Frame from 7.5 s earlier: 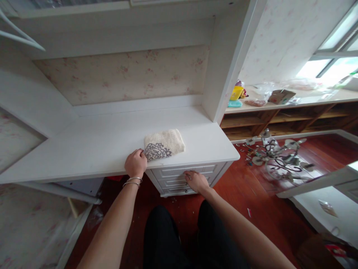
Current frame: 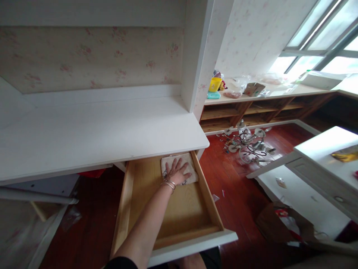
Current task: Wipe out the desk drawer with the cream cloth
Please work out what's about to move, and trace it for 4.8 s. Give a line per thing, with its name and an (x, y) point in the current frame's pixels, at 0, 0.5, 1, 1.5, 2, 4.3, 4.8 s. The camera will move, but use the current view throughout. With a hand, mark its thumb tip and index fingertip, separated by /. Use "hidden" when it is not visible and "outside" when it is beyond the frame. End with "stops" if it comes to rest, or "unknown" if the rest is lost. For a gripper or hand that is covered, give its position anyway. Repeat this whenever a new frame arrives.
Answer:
cream cloth with dark pattern: (178, 170) (180, 180) (185, 204) (179, 208) (151, 212) (186, 207) (181, 207)
left hand: (192, 174)/(188, 164) (194, 187)/(191, 175) (198, 219)/(198, 200) (191, 226)/(191, 202) (157, 230)/(161, 206) (194, 228)/(198, 207) (187, 227)/(191, 205)

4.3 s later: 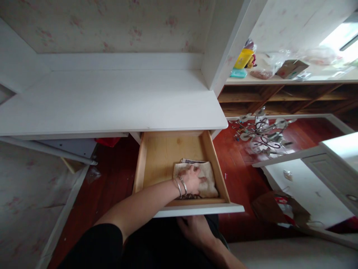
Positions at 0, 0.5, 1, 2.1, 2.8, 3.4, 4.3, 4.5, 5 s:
cream cloth with dark pattern: (195, 179) (190, 179) (164, 178) (163, 149) (174, 150) (191, 149) (195, 178) (188, 179) (163, 179)
left hand: (200, 196)/(206, 181) (195, 195)/(200, 178) (167, 192)/(174, 175) (163, 157)/(170, 144) (176, 159)/(182, 146) (197, 160)/(200, 146) (199, 196)/(204, 177) (191, 197)/(197, 177) (162, 196)/(172, 176)

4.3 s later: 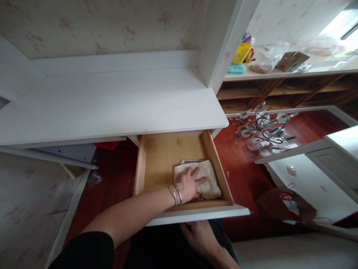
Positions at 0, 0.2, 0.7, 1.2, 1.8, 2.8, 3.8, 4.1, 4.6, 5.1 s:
cream cloth with dark pattern: (197, 180) (190, 181) (164, 183) (163, 168) (162, 152) (192, 152) (181, 183) (164, 184) (162, 164) (165, 151)
left hand: (202, 199)/(207, 178) (194, 200)/(199, 179) (164, 200)/(173, 179) (162, 183)/(170, 163) (163, 163)/(169, 147) (197, 165)/(203, 152) (181, 200)/(192, 185) (161, 204)/(173, 185) (160, 177)/(169, 162) (165, 164)/(173, 150)

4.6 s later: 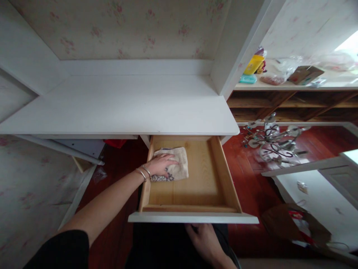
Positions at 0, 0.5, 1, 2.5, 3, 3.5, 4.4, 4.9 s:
cream cloth with dark pattern: (170, 164) (173, 153) (200, 153) (172, 185) (170, 165) (182, 162) (202, 158) (193, 187)
left hand: (167, 178)/(177, 164) (173, 165)/(182, 152) (200, 167)/(209, 153) (170, 198)/(183, 188) (166, 179)/(178, 165) unknown

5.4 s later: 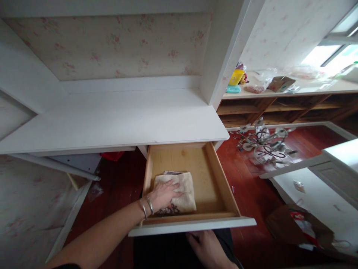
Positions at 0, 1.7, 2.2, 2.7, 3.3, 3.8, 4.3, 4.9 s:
cream cloth with dark pattern: (175, 193) (167, 172) (167, 155) (186, 154) (210, 160) (207, 196) (170, 199) (159, 159)
left hand: (173, 208)/(182, 193) (167, 174)/(169, 172) (167, 151)/(165, 147) (192, 153)/(191, 150) (208, 171)/(211, 169) (206, 211)/(212, 210) (166, 204)/(168, 209) (154, 162)/(155, 167)

